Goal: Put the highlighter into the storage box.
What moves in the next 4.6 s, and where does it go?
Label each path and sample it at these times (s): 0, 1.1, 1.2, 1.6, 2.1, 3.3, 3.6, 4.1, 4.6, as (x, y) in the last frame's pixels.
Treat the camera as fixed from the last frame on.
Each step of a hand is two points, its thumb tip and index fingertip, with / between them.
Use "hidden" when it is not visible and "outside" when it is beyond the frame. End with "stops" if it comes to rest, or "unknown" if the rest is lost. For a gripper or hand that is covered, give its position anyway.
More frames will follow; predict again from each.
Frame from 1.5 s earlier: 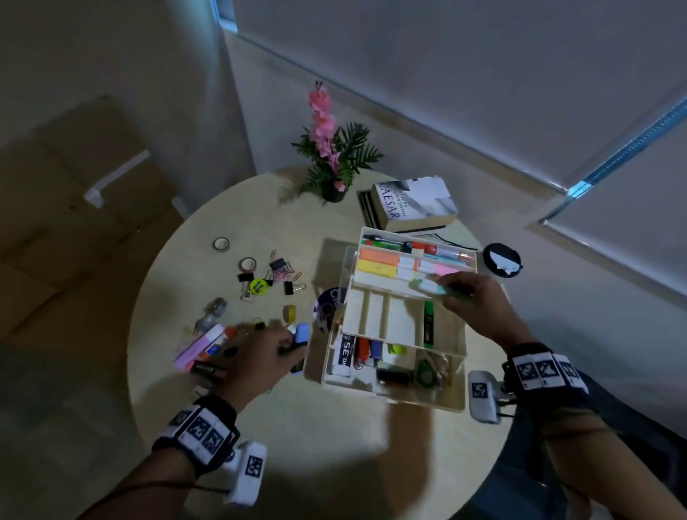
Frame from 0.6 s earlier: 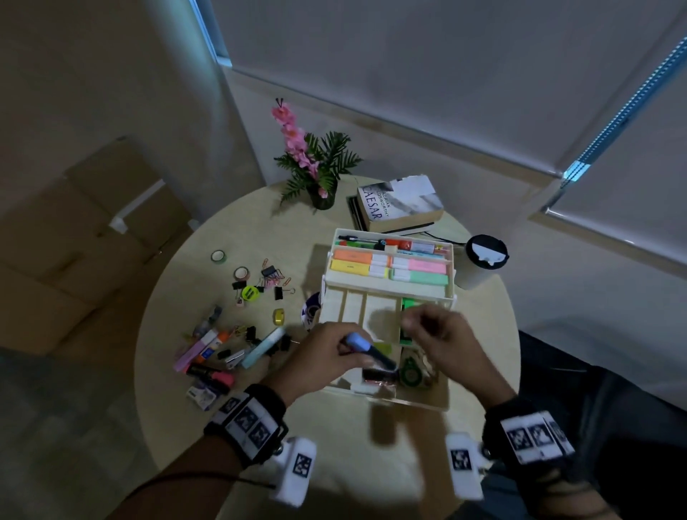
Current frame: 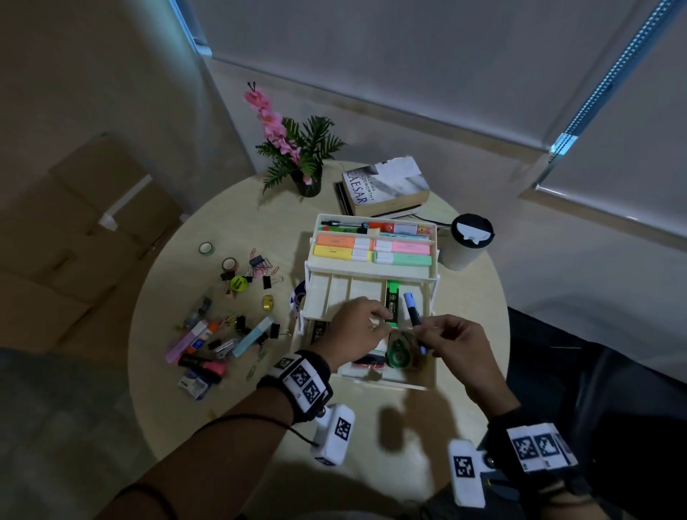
black highlighter with blue cap: (414, 318) (403, 303) stops
pastel blue highlighter: (252, 337) (252, 337) (252, 337) (245, 337) (255, 330) (259, 301) (324, 267) (407, 259) (396, 270)
pastel purple highlighter: (187, 341) (187, 341) (187, 341) (188, 339) (190, 336) (216, 291) (282, 262) (346, 264) (347, 265)
left hand: (389, 325)/(391, 317) (240, 363)/(248, 354) (211, 363)/(220, 356) (176, 362)/(179, 354) (182, 348)/(180, 346) (206, 311)/(207, 298) (267, 278)/(271, 265) (325, 260)/(334, 260) (327, 277)/(329, 271)
right hand: (419, 331)/(422, 332) (323, 339)/(320, 346) (285, 349)/(283, 356) (240, 344)/(251, 345) (232, 334)/(258, 343) (247, 325)/(260, 325) (324, 292)/(331, 293) (425, 271)/(427, 267) (416, 273)/(411, 269)

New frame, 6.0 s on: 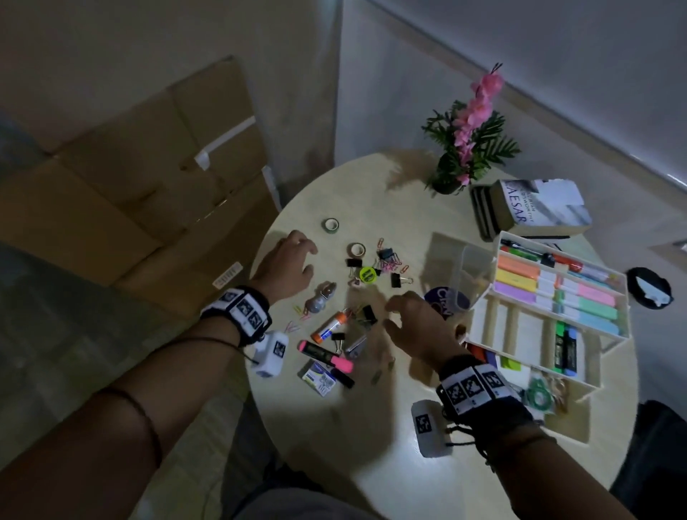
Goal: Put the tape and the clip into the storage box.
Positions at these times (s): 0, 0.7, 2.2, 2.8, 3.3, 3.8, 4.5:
green and white tape roll: (331, 225) (334, 224) (422, 378) (480, 333) (482, 322) (483, 312) (483, 312)
brown and white tape roll: (356, 250) (357, 248) (482, 312) (488, 300) stops
left hand: (308, 269)/(313, 255) (321, 257)/(335, 229) (418, 386)/(423, 377) (482, 343)/(483, 335) (481, 318)/(488, 331) (368, 313)/(373, 310) (297, 356)/(301, 353)
right hand: (386, 320)/(386, 310) (335, 283)/(343, 258) (487, 326)/(480, 318) (518, 346)/(507, 332) (531, 371)/(525, 363) (451, 362)/(441, 356) (368, 295)/(365, 272)

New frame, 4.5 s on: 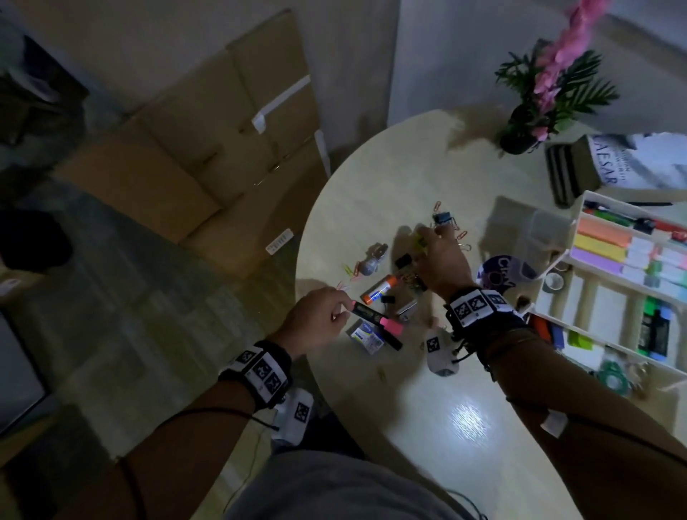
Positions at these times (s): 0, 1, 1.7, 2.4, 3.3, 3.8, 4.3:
round neon yellow clip: (423, 239) (421, 239) (498, 281) (556, 344) (605, 292) stops
small pale pink clip: hidden hidden (432, 325) hidden (485, 344) (516, 364) (610, 343)
left hand: (348, 314)/(351, 311) (330, 316)/(333, 312) (376, 315)/(383, 313) (435, 323)/(450, 323) (493, 357)/(492, 352) (518, 369)/(522, 367) (599, 351)/(605, 341)
right hand: (422, 259)/(420, 235) (432, 254)/(418, 232) (491, 283)/(496, 276) (550, 356)/(557, 349) (609, 302)/(601, 297) (619, 322)/(617, 300) (643, 342)/(634, 328)

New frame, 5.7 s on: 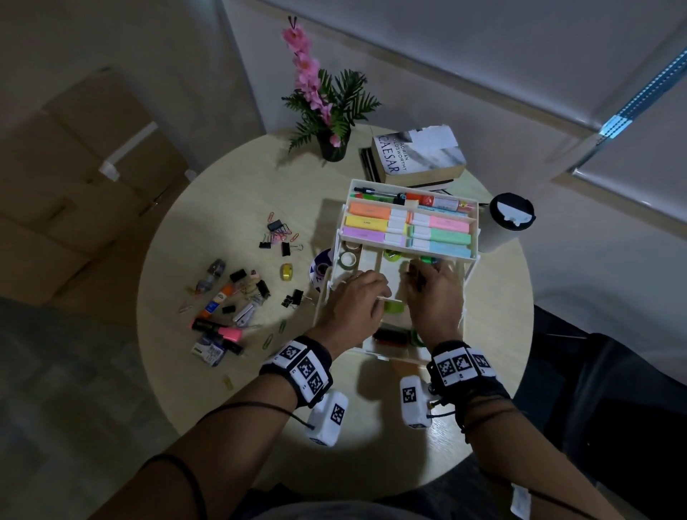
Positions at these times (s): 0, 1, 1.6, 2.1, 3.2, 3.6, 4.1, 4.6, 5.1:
black highlighter with pink cap: (218, 329) (218, 329) (218, 329) (206, 328) (300, 311) (423, 294) (453, 289) stops
orange and blue glue stick: (217, 301) (217, 301) (217, 301) (217, 301) (218, 297) (273, 303) (317, 339) (363, 345) (391, 342)
left hand: (377, 301)/(386, 297) (327, 315)/(339, 304) (175, 350)/(183, 333) (175, 344)/(183, 332) (214, 308)/(208, 309) (268, 315)/(267, 309) (315, 350)/(317, 338) (354, 351)/(357, 340) (383, 340)/(382, 335)
right hand: (410, 276)/(411, 267) (387, 279)/(386, 277) (241, 339)/(236, 326) (207, 332)/(212, 312) (299, 302)/(297, 301) (425, 299)/(431, 294) (456, 290)/(460, 292) (460, 282)/(461, 280) (459, 302)/(463, 291)

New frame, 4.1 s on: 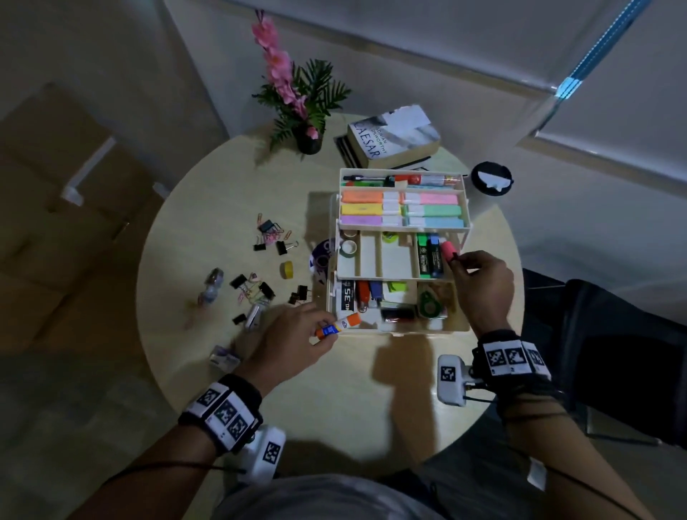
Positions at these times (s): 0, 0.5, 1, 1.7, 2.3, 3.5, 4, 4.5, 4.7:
orange and blue glue stick: (336, 327) (377, 325) (399, 319) hidden hidden (398, 326) stops
yellow tape roll: (287, 270) (287, 270) (287, 270) (287, 270) (287, 270) (317, 304) (353, 262) hidden hidden
purple tape roll: hidden hidden hidden hidden hidden (301, 258) (310, 260) (287, 272) (331, 263)
left hand: (336, 338)/(336, 327) (373, 332)/(373, 322) (395, 318)/(392, 313) (365, 322)/(372, 319) (213, 332)/(222, 329) (288, 266)/(302, 251) (307, 263)/(309, 262) (285, 277)/(288, 272) (328, 270)/(330, 262)
right hand: (455, 259)/(459, 260) (457, 251)/(456, 250) (460, 270)/(461, 259) (398, 319)/(394, 313) (291, 294)/(287, 277) (308, 313)/(307, 310) (350, 273)/(347, 266) (352, 275)/(344, 264) (364, 290)/(357, 278)

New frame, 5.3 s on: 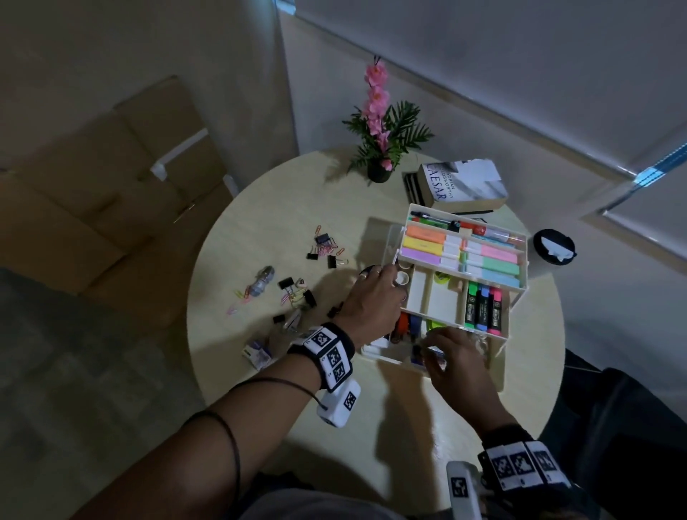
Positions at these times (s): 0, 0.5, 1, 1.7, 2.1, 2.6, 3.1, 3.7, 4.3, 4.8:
gray correction tape dispenser: (261, 282) (261, 282) (261, 282) (260, 280) (286, 270) (356, 307) (376, 333) (390, 332) (399, 325) (459, 304)
small metal binder clip: hidden hidden (291, 283) (296, 281) (310, 278) (465, 318) hidden hidden hidden hidden
left hand: (396, 303)/(398, 302) (330, 317)/(336, 299) (249, 307)/(250, 293) (255, 290)/(250, 293) (278, 283)/(278, 279) (347, 321)/(348, 315) (368, 349)/(371, 342) (387, 349)/(387, 341) (397, 341)/(393, 336) (459, 310)/(450, 322)
right hand: (429, 356)/(423, 350) (373, 347)/(362, 345) (306, 309)/(306, 304) (304, 285)/(302, 285) (310, 279)/(310, 274) (456, 311)/(460, 304) (465, 311)/(463, 308) (460, 303)/(456, 308) (462, 308)/(459, 296) (482, 336)/(479, 324)

